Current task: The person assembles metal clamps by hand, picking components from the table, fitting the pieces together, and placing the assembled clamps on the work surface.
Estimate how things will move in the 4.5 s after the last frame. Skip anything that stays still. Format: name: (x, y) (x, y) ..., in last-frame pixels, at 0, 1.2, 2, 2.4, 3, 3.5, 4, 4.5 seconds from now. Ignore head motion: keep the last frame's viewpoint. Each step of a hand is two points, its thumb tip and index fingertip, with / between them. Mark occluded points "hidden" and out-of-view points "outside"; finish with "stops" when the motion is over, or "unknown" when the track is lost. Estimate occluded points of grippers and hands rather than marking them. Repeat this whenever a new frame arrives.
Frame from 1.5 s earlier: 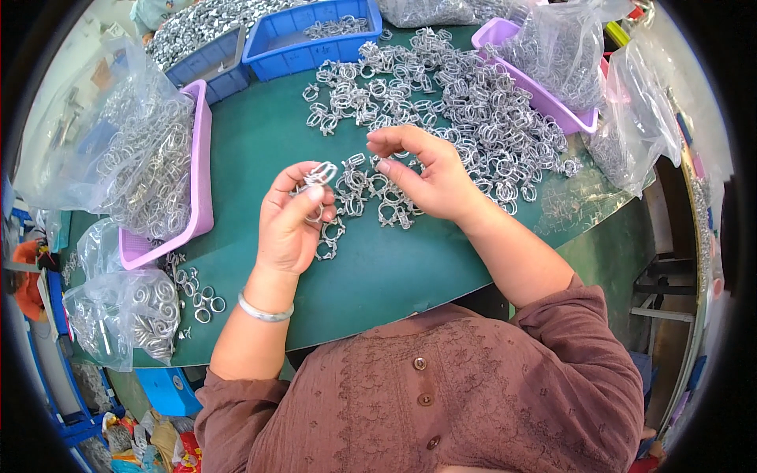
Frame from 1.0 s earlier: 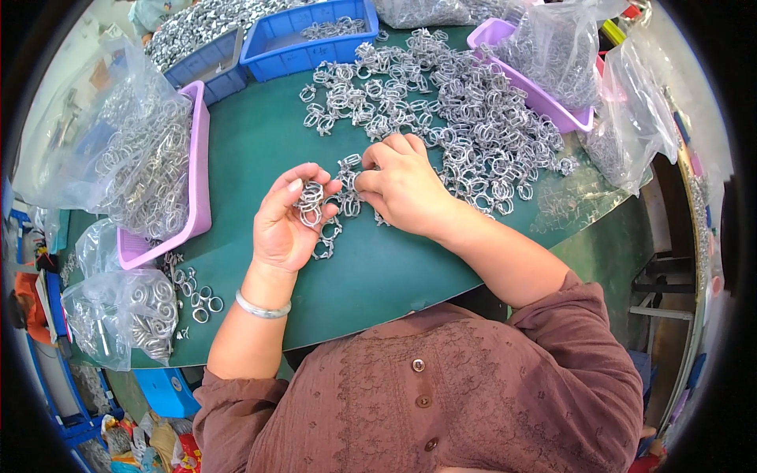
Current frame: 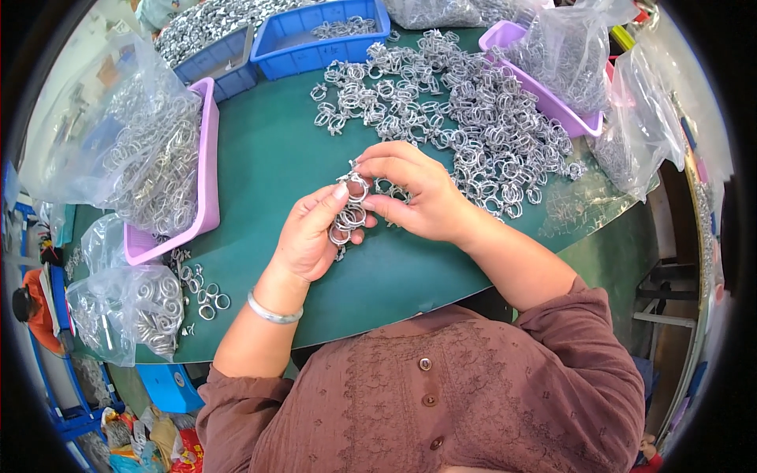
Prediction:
bunch of silver metal clamps: (345, 222) (338, 217) (338, 217) (339, 216) (330, 208) (331, 206) (344, 215) (345, 215)
left hand: (337, 185)/(365, 185) (326, 177)/(356, 186) (330, 180)/(351, 187) (336, 183)/(355, 184) (349, 193)/(351, 175) (353, 198)/(352, 173) (347, 192)/(354, 176) (344, 190)/(357, 181)
right hand: (372, 202)/(367, 173) (373, 200)/(367, 175) (374, 192)/(368, 174) (377, 188)/(371, 175) (378, 191)/(370, 175) (381, 189)/(373, 157) stops

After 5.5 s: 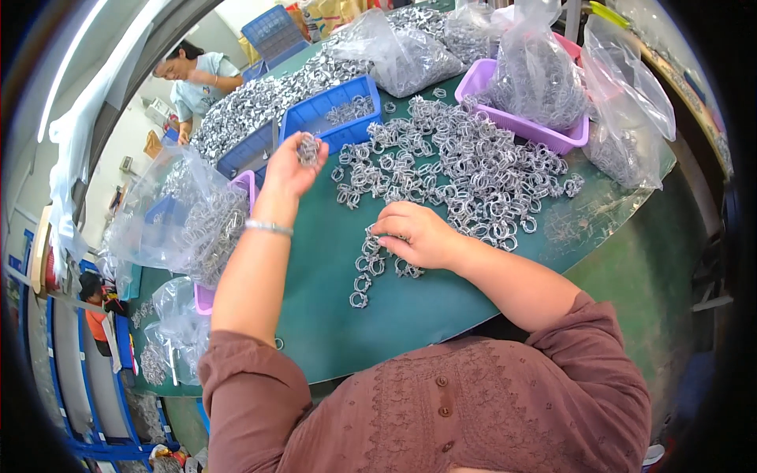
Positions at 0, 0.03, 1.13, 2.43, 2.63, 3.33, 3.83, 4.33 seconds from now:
left hand: (309, 137)/(320, 138) (297, 129)/(308, 129) (322, 142)/(317, 130) (329, 129)/(327, 131) (315, 120)/(320, 121) (313, 116)/(314, 122) (325, 150)/(322, 145) (325, 136)/(329, 133)
right hand: (389, 241)/(384, 232) (383, 244)/(378, 236) (392, 243)/(387, 232) (364, 137)/(358, 138) (362, 133)/(356, 132) (355, 144)/(353, 141) (374, 135)/(368, 138) (353, 131)/(346, 132)

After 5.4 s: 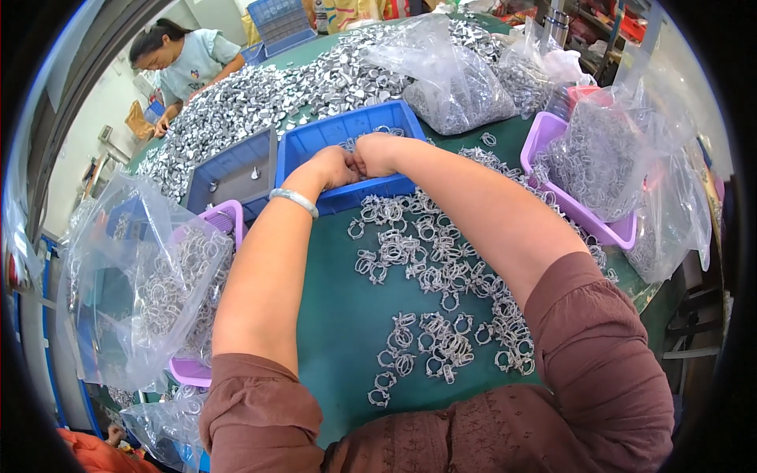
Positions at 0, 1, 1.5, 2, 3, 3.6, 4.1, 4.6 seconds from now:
silver ring clamp: hidden (364, 329) (371, 388) (363, 377) (364, 372) (365, 375) stops
silver ring clamp: hidden (313, 365) (293, 373) stops
silver ring clamp: hidden (335, 364) (300, 398) stops
left hand: (355, 182)/(356, 175) (324, 357)/(318, 350) (338, 378)/(325, 354) (360, 385)/(356, 375) (348, 379)/(361, 374) (348, 374)/(358, 360) (352, 387)/(357, 356) (349, 384)/(355, 355)
right hand: (369, 177)/(365, 174) (367, 324)/(341, 299) (377, 392)/(353, 355) (380, 386)/(366, 372) (379, 383)/(365, 366) (377, 385)/(367, 370) (382, 388)/(374, 369) (382, 387)/(373, 375)

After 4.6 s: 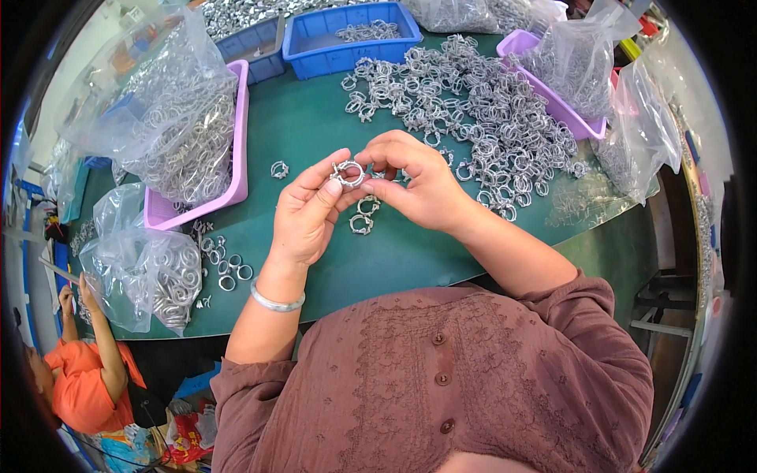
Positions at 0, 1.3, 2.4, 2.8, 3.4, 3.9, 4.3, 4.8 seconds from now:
right hand: (369, 185)/(362, 163) (369, 175)/(364, 167) (372, 174)/(366, 167) (371, 180)/(368, 176) (372, 180)/(367, 179) (372, 177)/(367, 180) (374, 180)/(369, 182) (372, 183)/(365, 167)

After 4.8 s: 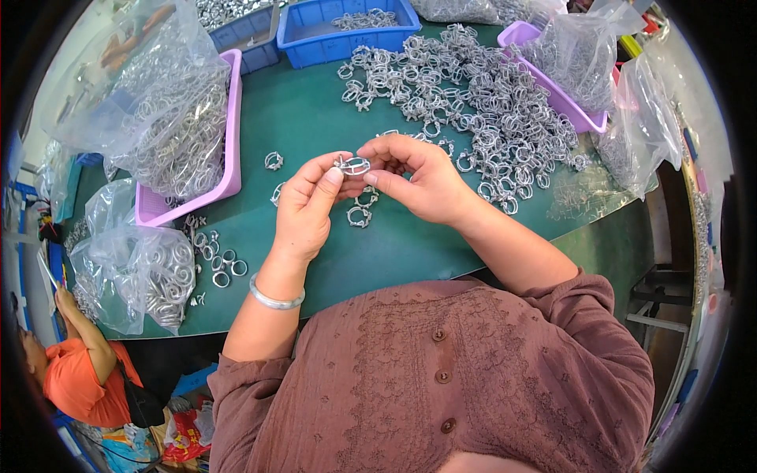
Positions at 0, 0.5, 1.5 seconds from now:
left hand: (334, 169)/(348, 155) (333, 170)/(349, 155) (347, 181)/(348, 150)

